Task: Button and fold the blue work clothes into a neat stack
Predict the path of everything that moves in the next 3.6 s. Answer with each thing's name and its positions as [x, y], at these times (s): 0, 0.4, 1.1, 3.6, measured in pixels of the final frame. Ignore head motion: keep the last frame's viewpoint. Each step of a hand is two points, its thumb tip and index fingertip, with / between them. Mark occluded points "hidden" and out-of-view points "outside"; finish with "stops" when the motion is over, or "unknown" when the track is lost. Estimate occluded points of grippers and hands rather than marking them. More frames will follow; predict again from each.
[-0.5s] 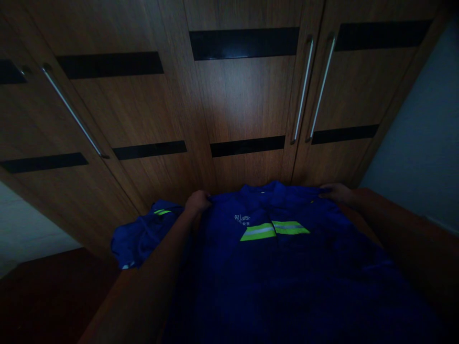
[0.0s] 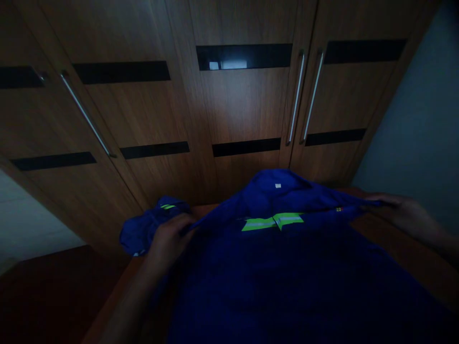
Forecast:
blue work shirt with green reflective stripe and white Anji lettering: [283, 263] [291, 299] [296, 303] [305, 296]
left hand: [197, 228]/[200, 228] [193, 303]/[204, 306] [293, 272]/[286, 243] [248, 261]/[254, 244]
right hand: [365, 208]/[361, 204] [409, 292]/[387, 275] [289, 259]/[279, 240] [393, 245]/[365, 248]

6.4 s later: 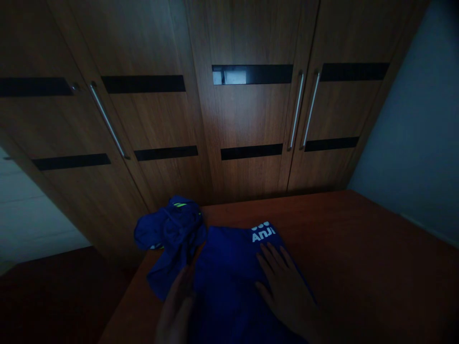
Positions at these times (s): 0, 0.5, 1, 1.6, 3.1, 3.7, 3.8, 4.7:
blue work shirt with green reflective stripe and white Anji lettering: [244, 285] [244, 285] [244, 285] [255, 280] [318, 208] [324, 206] stops
left hand: [193, 288]/[190, 265] [242, 263]/[231, 240] [241, 266]/[231, 241] [236, 266]/[224, 243] [311, 232]/[295, 214] [306, 231]/[296, 216] [304, 232]/[295, 217] [181, 220]/[171, 210]
right hand: [258, 283]/[255, 256] [264, 283]/[263, 253] [258, 248]/[258, 229] [263, 274]/[268, 243] [334, 220]/[328, 212] [333, 220]/[328, 212] [334, 220]/[328, 212] [297, 229]/[299, 218]

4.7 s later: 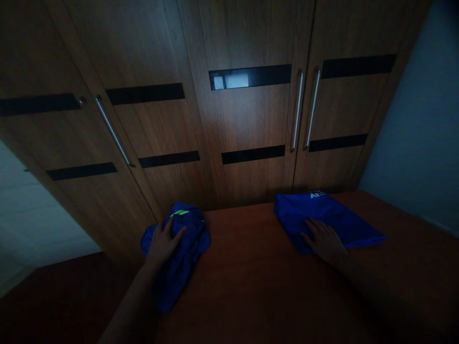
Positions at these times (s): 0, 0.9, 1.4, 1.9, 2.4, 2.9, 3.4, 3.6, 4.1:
blue short-sleeved work shirt with green chest stripes and gear logo: [178, 247] [242, 253] [253, 259] [246, 254] [252, 255] [242, 257] [238, 251] [242, 259] [232, 264]
left hand: [183, 227]/[173, 216] [236, 233]/[229, 219] [213, 230]/[215, 223] [184, 229]/[187, 222] [192, 235]/[196, 223] [223, 234]/[223, 222] [209, 232]/[208, 222] [217, 254]/[221, 249] [243, 251]/[246, 237]
right hand: [304, 234]/[306, 222] [268, 232]/[268, 223] [278, 228]/[274, 229] [285, 226]/[283, 232] [284, 227]/[280, 224] [251, 270]/[240, 266] [288, 222]/[281, 220] [282, 243]/[277, 239] [257, 327]/[249, 336]

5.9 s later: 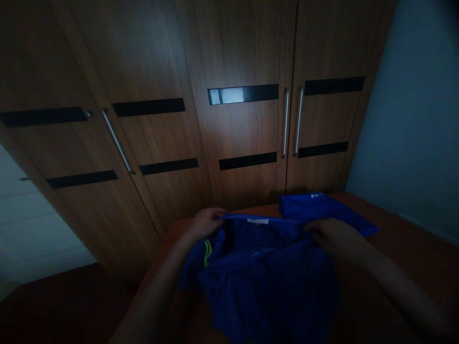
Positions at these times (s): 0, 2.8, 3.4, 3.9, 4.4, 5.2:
blue short-sleeved work shirt with green chest stripes and gear logo: [265, 277] [230, 271] [228, 267] [228, 268] [240, 270] [240, 267]
left hand: [222, 220]/[229, 216] [160, 275]/[160, 267] [209, 326]/[217, 295] [206, 296]/[213, 302] [208, 294]/[210, 279] [205, 294]/[209, 279]
right hand: [315, 231]/[308, 234] [291, 257]/[295, 267] [290, 198]/[289, 190] [296, 275]/[286, 271] [297, 263]/[294, 260] [270, 247]/[266, 241]

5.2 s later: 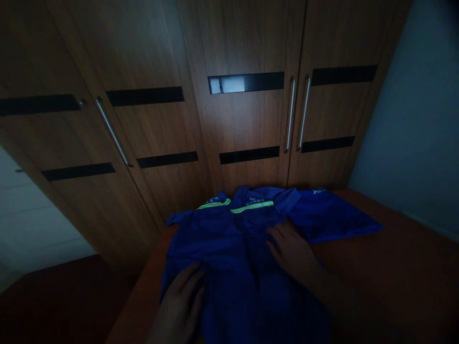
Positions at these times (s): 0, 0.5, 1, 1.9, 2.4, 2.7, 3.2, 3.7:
right hand: [271, 243]/[268, 237] [276, 332]/[267, 320] [274, 303]/[266, 284] [268, 299]/[259, 291] [271, 276]/[271, 288] [265, 284]/[261, 285] [264, 298]/[259, 289] [268, 303]/[257, 293]

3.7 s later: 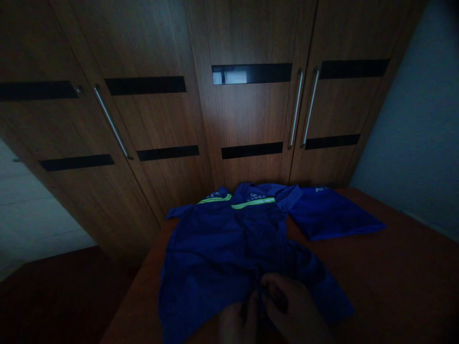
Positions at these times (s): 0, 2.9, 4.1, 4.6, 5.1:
left hand: [263, 292]/[261, 313] [233, 257]/[233, 250] unknown
right hand: [269, 299]/[258, 289] [269, 296]/[265, 304] [262, 254]/[254, 251] [268, 266]/[261, 264] [261, 252]/[252, 239]

